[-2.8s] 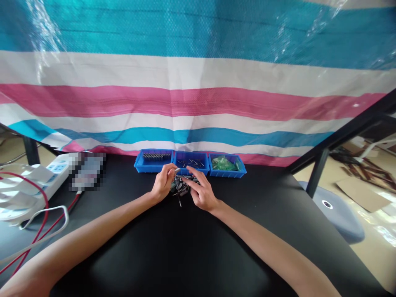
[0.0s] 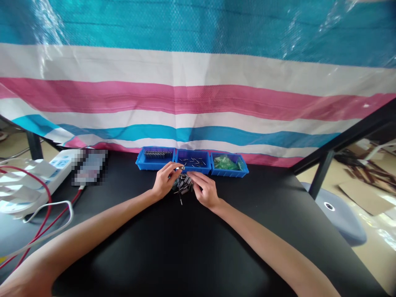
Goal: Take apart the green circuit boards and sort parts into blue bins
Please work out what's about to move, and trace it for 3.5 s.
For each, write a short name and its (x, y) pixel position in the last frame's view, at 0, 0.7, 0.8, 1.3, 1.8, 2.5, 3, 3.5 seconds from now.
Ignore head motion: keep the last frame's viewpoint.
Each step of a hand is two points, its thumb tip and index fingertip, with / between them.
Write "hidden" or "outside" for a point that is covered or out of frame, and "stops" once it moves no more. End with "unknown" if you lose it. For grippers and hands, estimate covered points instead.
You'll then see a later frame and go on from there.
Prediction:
small black and silver component: (180, 167) (184, 172) (184, 172) (187, 177) (184, 175) (184, 168) hidden hidden
left hand: (180, 171)/(183, 167) (181, 172)/(182, 170) (181, 172)/(182, 170) (184, 176)/(186, 176) (185, 178)/(186, 174) (180, 173)/(184, 168) (181, 174)/(181, 169) (180, 174)/(179, 168)

